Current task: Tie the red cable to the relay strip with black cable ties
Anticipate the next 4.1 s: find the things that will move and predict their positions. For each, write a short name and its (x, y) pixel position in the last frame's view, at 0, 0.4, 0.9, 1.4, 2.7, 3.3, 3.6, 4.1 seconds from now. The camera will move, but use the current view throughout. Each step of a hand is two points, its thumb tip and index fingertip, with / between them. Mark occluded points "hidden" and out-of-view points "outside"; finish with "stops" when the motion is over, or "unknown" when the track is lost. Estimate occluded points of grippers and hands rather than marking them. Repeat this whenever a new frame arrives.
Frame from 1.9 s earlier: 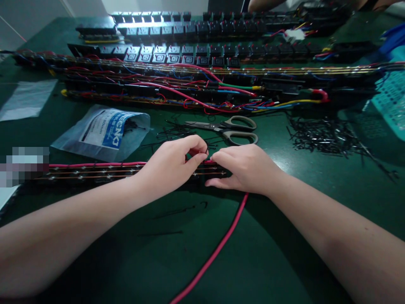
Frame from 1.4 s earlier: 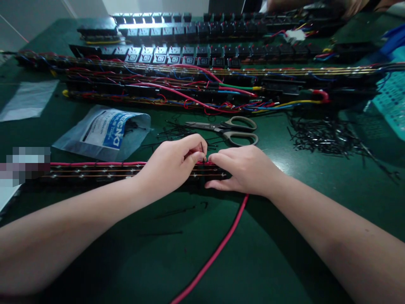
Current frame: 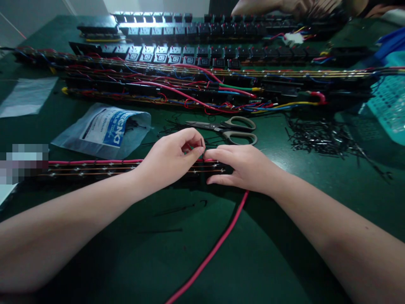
red cable: (232, 225) (230, 226) (232, 223) (229, 223) (228, 223) (228, 223) (228, 221) (226, 215)
right hand: (206, 180)/(203, 160) (205, 178)/(203, 158) (207, 177)/(202, 157) (206, 175)/(205, 159) (207, 174)/(204, 157) (206, 173)/(207, 152) (204, 176)/(209, 156) (207, 171)/(207, 156)

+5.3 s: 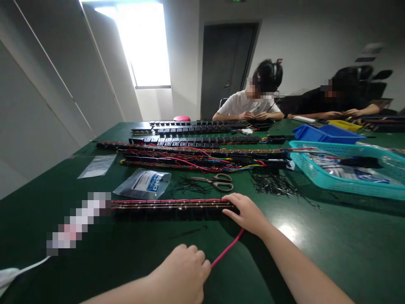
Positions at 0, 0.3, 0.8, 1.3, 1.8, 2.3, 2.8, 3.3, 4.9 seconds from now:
black relay strip with copper rails: (174, 209) (175, 209) (172, 208) (174, 208) (174, 210) (174, 211) (173, 208) (169, 208) (161, 209)
red cable: (230, 246) (222, 235) (219, 238) (212, 230) (211, 221) (212, 225) (214, 230) (216, 230) (212, 231)
left hand: (206, 287)/(203, 274) (183, 257)/(189, 254) (166, 268)/(171, 265) (162, 236)/(164, 235) (159, 215)/(159, 216) (160, 218)/(161, 218) (200, 236)/(199, 232) (202, 241)/(204, 240) (248, 192)/(249, 193)

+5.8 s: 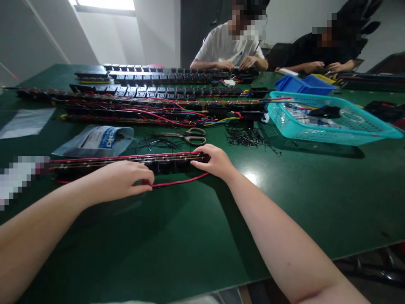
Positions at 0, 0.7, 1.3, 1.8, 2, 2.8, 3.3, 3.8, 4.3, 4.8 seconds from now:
red cable: (184, 181) (186, 179) (187, 178) (195, 177) (195, 177) (194, 175) (193, 182) (187, 188) stops
scissors with dark handles: (185, 136) (185, 136) (185, 136) (185, 136) (185, 136) (185, 136) (185, 136) (191, 139) (216, 134) (219, 153)
left hand: (151, 186)/(150, 188) (154, 186)/(158, 186) (159, 184)/(161, 185) (172, 185)/(173, 185) (172, 188)/(174, 186) (170, 178)/(177, 175) (166, 167)/(168, 154) (165, 167)/(164, 155) stops
right hand: (192, 162)/(193, 154) (192, 162)/(193, 154) (192, 162)/(193, 153) (205, 146)/(199, 149) (209, 144)/(201, 149) (204, 148)/(201, 152) (209, 131)/(209, 126) (200, 139)/(199, 132) (216, 145)/(217, 138) (227, 167)/(224, 152)

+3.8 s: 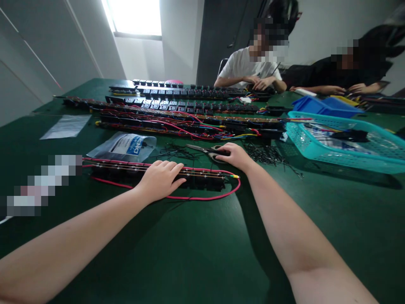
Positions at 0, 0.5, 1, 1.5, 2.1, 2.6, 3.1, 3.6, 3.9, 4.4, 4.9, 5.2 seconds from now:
red cable: (216, 198) (216, 198) (216, 198) (216, 198) (216, 198) (216, 198) (216, 198) (216, 198) (214, 213) stops
scissors with dark handles: (211, 153) (237, 151) (241, 170) (244, 174) (229, 176) (227, 175) (228, 175) (226, 176) (225, 182) (221, 181) (221, 179) (222, 177)
left hand: (184, 177)/(183, 166) (185, 177)/(182, 167) (185, 176)/(182, 167) (185, 179)/(180, 170) (184, 182)/(181, 172) (185, 182)/(181, 172) (185, 182)/(181, 172) (185, 183)/(182, 172) (189, 188)/(185, 176) stops
right hand: (217, 152)/(216, 146) (233, 160)/(234, 153) (245, 184)/(242, 168) (249, 188)/(248, 175) (230, 189)/(233, 177) (232, 188)/(233, 176) (235, 185)/(236, 178) (230, 189)/(237, 181) (228, 195)/(235, 185) (223, 195)/(231, 185) (224, 193)/(231, 184) (226, 192)/(230, 183)

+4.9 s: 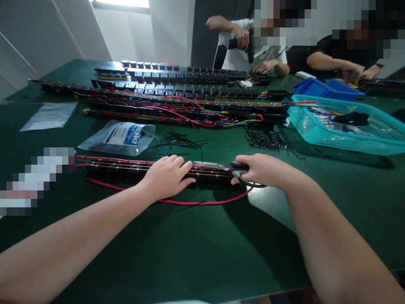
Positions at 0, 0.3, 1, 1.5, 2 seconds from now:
black relay strip with copper rails: (160, 172) (162, 173) (160, 177) (151, 195) (140, 208)
red cable: (223, 202) (223, 202) (225, 202) (220, 222) (216, 239)
scissors with dark handles: (228, 168) (229, 166) (233, 149) (229, 157) (224, 165)
left hand: (194, 178)/(189, 166) (194, 178)/(189, 166) (192, 179)/(187, 167) (182, 197)/(179, 181) (175, 209)/(172, 193)
right hand: (231, 181)/(237, 172) (233, 180)/(236, 171) (241, 157)/(239, 151) (239, 164)/(236, 155) (236, 172)/(231, 163)

